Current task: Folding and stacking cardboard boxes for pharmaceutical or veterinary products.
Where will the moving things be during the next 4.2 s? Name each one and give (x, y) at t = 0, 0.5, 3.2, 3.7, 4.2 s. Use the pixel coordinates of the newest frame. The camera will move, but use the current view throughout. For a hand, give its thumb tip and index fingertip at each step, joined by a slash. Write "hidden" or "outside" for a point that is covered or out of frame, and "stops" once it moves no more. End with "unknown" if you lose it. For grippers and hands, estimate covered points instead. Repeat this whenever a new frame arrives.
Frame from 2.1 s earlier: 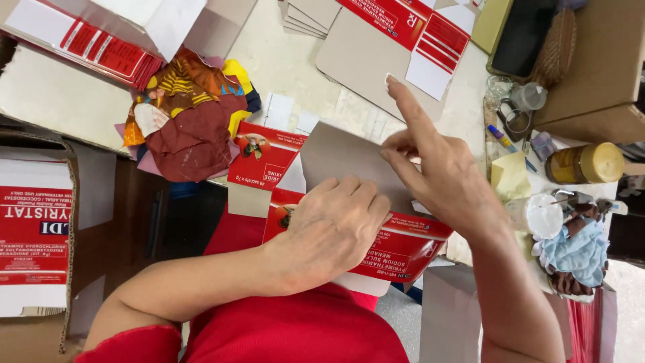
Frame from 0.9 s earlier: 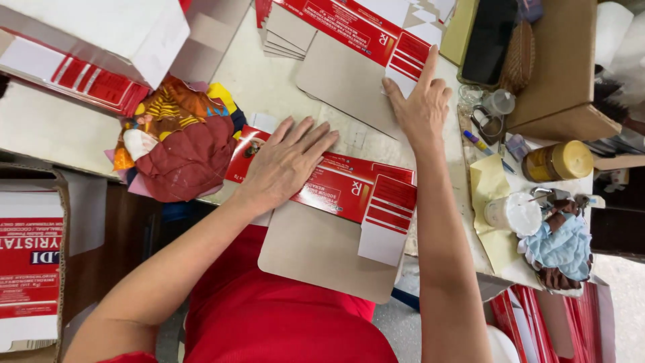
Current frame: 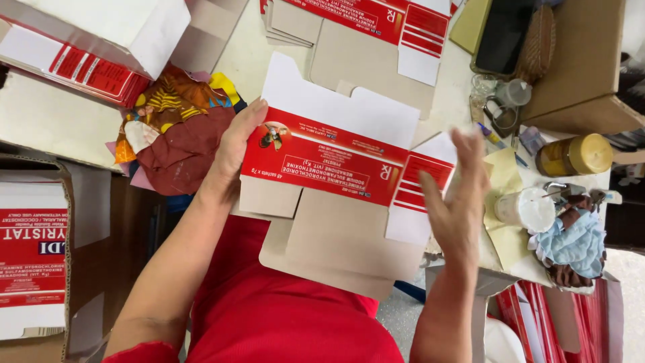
red and white printed carton: (341, 179) (349, 173) (324, 200) (319, 201) (316, 201)
left hand: (260, 101)/(287, 100) (272, 122)/(284, 106) unknown
right hand: (418, 175)/(477, 129) (434, 149)/(481, 109) (387, 171)/(427, 140) (387, 170)/(432, 140) (395, 174)/(430, 134)

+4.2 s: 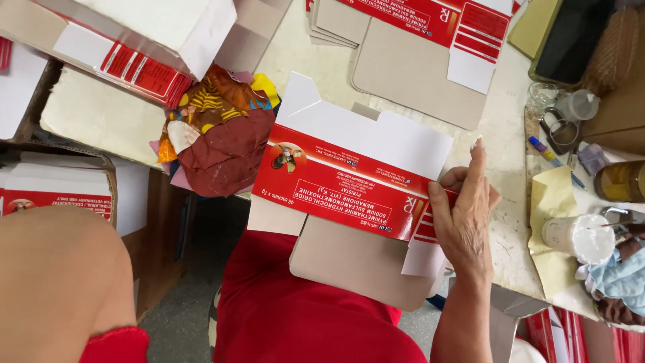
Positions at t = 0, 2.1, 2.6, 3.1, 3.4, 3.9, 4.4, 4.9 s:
red and white printed carton: (348, 207) (351, 206) (353, 205) (372, 203) (377, 200) (389, 207) (382, 203) (376, 201)
right hand: (435, 183)/(478, 142) (425, 180)/(479, 149) (431, 183)/(494, 154) (427, 181)/(493, 150) (446, 181)/(531, 152) (613, 262)/(611, 237) (524, 199)/(535, 179) (502, 183)/(493, 167)

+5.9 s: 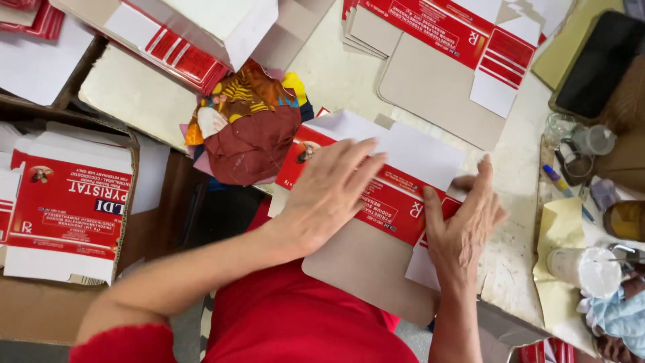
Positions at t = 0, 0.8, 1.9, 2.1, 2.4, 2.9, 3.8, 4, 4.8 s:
red and white printed carton: (368, 212) (403, 237) (376, 209) (386, 210) (385, 217) (309, 150) stops
red and white printed carton: (448, 61) (448, 61) (448, 61) (448, 61) (467, 58) (395, 176) (407, 207) (402, 211) (383, 205)
left hand: (363, 194)/(371, 143) (413, 234)/(411, 227) (380, 178)/(383, 162) (378, 164)/(408, 134) (378, 162)/(404, 131) (327, 111)/(358, 114) (342, 148)/(367, 142) (339, 158)/(353, 160) (369, 202)/(347, 121)
right hand: (434, 187)/(468, 157) (438, 197)/(499, 116) (442, 189)/(498, 156) (469, 148)/(526, 107) (510, 77)/(596, 35) (522, 233)/(635, 202) (542, 195)/(594, 178) (518, 208)/(565, 193) (463, 196)/(541, 171)

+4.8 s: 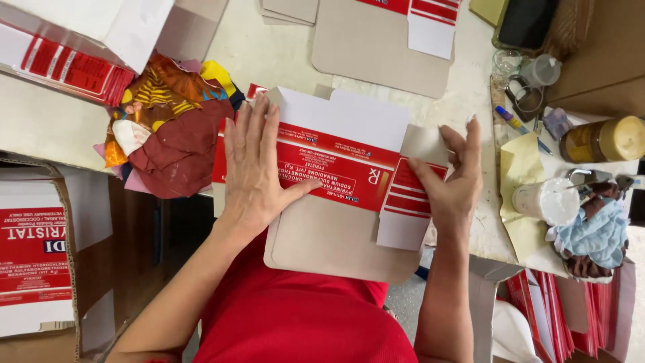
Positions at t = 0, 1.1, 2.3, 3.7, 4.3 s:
red and white printed carton: (338, 187) (339, 190) (325, 189) (332, 211) (334, 185)
left hand: (319, 187)/(273, 109) (316, 187)/(273, 115) (330, 146)/(349, 90) (341, 181)/(330, 180) (318, 130)/(343, 84)
right hand: (411, 160)/(480, 120) (470, 161)/(457, 151) (414, 164)/(465, 138) (445, 167)/(461, 111) (405, 102)/(445, 48)

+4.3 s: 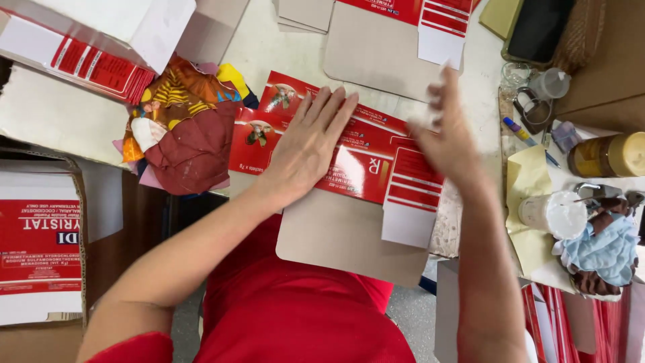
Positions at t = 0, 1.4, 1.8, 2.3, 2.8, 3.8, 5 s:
red and white printed carton: (343, 192) hidden hidden (257, 159) stops
red and white printed carton: (388, 35) (333, 186) (331, 186) (379, 197) (340, 178) (364, 190) (353, 190)
left hand: (329, 137)/(356, 94) (233, 116)/(270, 97) (234, 112)/(281, 77) (312, 145)/(303, 156) (272, 122)/(267, 62) (338, 192)/(304, 116) (333, 186)/(290, 151)
right hand: (416, 113)/(457, 61) (427, 129)/(467, 91) (436, 136)/(474, 103) (486, 172)/(518, 148) (386, 174)/(471, 131) (578, 253)/(568, 230) (357, 129)/(335, 105)

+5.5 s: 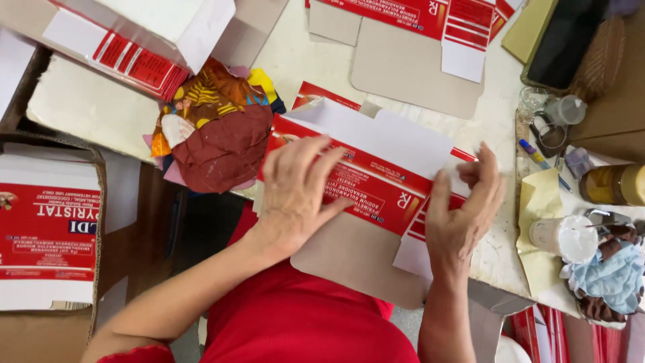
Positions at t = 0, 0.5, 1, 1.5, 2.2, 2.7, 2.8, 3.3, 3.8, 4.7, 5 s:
red and white printed carton: (358, 202) (358, 220) (377, 219) (395, 241) (368, 196) (369, 200) (370, 199) (367, 200) (366, 223) (364, 276) (364, 276)
red and white printed carton: (415, 42) (415, 42) (415, 42) (415, 42) (415, 42) (415, 42) (420, 42) (471, 51) (360, 162) (400, 193) (400, 202)
left hand: (349, 198)/(332, 144) (390, 149)/(396, 130) (386, 225)/(389, 213) (432, 234)/(429, 224) (366, 140)/(398, 121) (355, 143)/(381, 105) (357, 145)/(381, 108) (357, 140)/(373, 109) (285, 114)/(319, 89) (322, 132)/(333, 101) (336, 141)/(348, 151)
right hand: (442, 171)/(459, 148) (482, 204)/(550, 205) (415, 194)/(467, 81) (434, 184)/(434, 99) (441, 145)/(479, 116) (449, 63)/(507, 16) (442, 52)/(502, 9) (560, 74)/(642, 8) (438, 124)/(483, 77) (528, 138)/(570, 111) (509, 169)/(553, 149)

